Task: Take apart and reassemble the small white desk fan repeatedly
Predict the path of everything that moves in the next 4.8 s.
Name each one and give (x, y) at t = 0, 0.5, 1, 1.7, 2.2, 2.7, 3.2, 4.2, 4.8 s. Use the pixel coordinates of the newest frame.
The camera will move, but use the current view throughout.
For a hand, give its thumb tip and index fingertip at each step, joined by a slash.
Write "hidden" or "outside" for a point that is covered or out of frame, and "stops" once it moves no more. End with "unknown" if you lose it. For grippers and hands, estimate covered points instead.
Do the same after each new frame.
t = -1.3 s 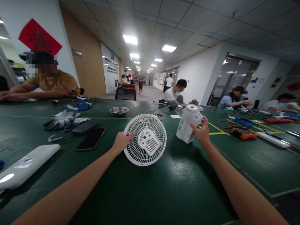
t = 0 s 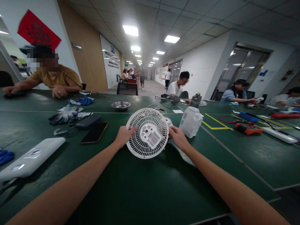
white round fan grille with motor: (147, 134) (147, 133) (147, 136) (146, 144) stops
left hand: (138, 127)/(137, 130) (137, 125)/(137, 128) (127, 119)/(138, 128) (137, 127)/(138, 128) stops
right hand: (167, 128)/(165, 130) (161, 131)/(156, 133) (162, 136)/(166, 124) (168, 132)/(171, 121) (176, 124)/(176, 122) (177, 124)/(172, 126) stops

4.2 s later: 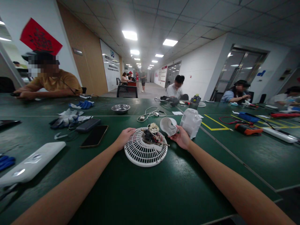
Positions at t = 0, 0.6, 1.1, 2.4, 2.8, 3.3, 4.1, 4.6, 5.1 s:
white round fan grille with motor: (146, 146) (146, 146) (146, 146) (146, 146) (146, 146) (146, 148) (147, 155) stops
white vented motor cover: (169, 126) (169, 127) (169, 126) (169, 126) (165, 124) (153, 131) (154, 135) stops
left hand: (136, 129)/(138, 130) (137, 130)/(137, 130) (136, 130)/(137, 130) (136, 130)/(137, 130) (137, 129)/(138, 130) (137, 130)/(138, 130) (149, 145)/(150, 132) stops
right hand: (176, 127)/(172, 128) (176, 126)/(172, 128) (177, 126)/(172, 128) (177, 125)/(171, 127) (174, 126)/(174, 121) (158, 142)/(159, 123) (161, 145)/(161, 124) (161, 145)/(160, 126) (159, 146)/(161, 124)

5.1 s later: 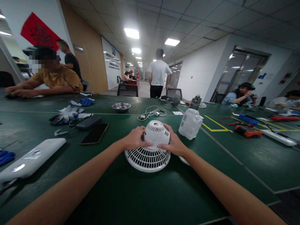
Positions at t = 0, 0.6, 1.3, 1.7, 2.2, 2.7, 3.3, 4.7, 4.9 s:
white round fan grille with motor: (148, 153) (147, 153) (147, 153) (147, 154) (152, 153) (153, 153) (153, 153) (152, 146) (152, 146)
left hand: (150, 143)/(152, 133) (151, 143)/(151, 132) (151, 141)/(152, 132) (150, 147)/(152, 132) (153, 150)/(153, 119) (154, 148)/(154, 122) (154, 150)/(155, 122) (141, 130)/(143, 128) (141, 129)/(143, 128)
right hand: (160, 145)/(162, 124) (159, 145)/(161, 124) (159, 144)/(160, 127) (159, 146)/(161, 127) (162, 147)/(161, 126) (164, 148)/(160, 125) (164, 150)/(159, 128) (165, 139)/(161, 123) (165, 140)/(162, 123)

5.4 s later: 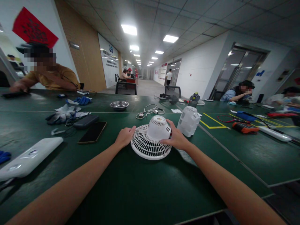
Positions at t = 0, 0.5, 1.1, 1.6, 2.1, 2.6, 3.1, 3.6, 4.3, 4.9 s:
white round fan grille with motor: (150, 143) (151, 129) (148, 133) (145, 132) stops
white vented motor cover: (158, 128) (162, 127) (168, 127) (173, 127) (173, 129) (173, 129) (173, 129) (174, 127) (186, 127) (188, 128)
stack of white motor covers: (189, 121) (189, 121) (189, 121) (189, 121) (190, 121) (189, 117) (188, 110) (182, 114) (191, 118) (191, 119)
left hand: (135, 126)/(133, 137) (137, 125)/(138, 124) (140, 128)/(138, 129) (137, 127)/(135, 128) stops
right hand: (162, 142)/(165, 119) (166, 127)/(157, 129) (161, 131)/(155, 132) (172, 133)/(174, 122) (188, 122)/(201, 115) (184, 124)/(193, 121) (182, 120)/(194, 115) (179, 123)/(187, 118) (191, 119)/(203, 112) (194, 118)/(205, 111)

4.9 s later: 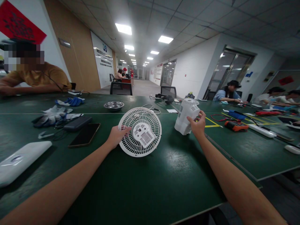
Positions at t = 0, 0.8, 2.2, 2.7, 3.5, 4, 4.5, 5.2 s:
white round fan grille with motor: (140, 132) (141, 132) (146, 126) (138, 142) (140, 144) (140, 144) (140, 145) (139, 151)
white vented motor cover: (191, 109) (164, 122) (159, 122) (159, 122) (161, 124) (157, 120) (143, 129) (144, 132)
left hand: (131, 128)/(130, 128) (131, 128)/(130, 128) (122, 121)/(130, 127) (127, 126)/(131, 128) (131, 128)/(132, 130) (131, 128)/(132, 130) (132, 128)/(133, 130) (139, 134)/(140, 129)
right hand: (188, 117)/(199, 110) (164, 129)/(170, 121) (160, 129)/(161, 126) (151, 144)/(156, 130) (164, 128)/(169, 121) (164, 124)/(164, 119) (150, 140)/(154, 121) (152, 142)/(153, 121)

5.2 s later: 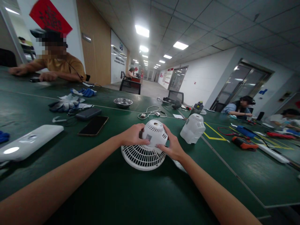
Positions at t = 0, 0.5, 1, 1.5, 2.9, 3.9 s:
white round fan grille with motor: (144, 151) (144, 151) (146, 148) (148, 151) (149, 143) (153, 136)
white vented motor cover: (154, 134) (154, 134) (156, 135) (155, 134) (159, 130) (171, 128)
left hand: (146, 134)/(148, 129) (147, 138)/(149, 131) (147, 137)/(152, 120) (152, 149)/(156, 119) (137, 121)/(139, 124) (143, 127)/(142, 128)
right hand: (158, 145)/(162, 124) (157, 144)/(162, 122) (158, 145)/(163, 124) (160, 147)/(162, 125) (160, 142)/(169, 122) (172, 134)/(177, 124)

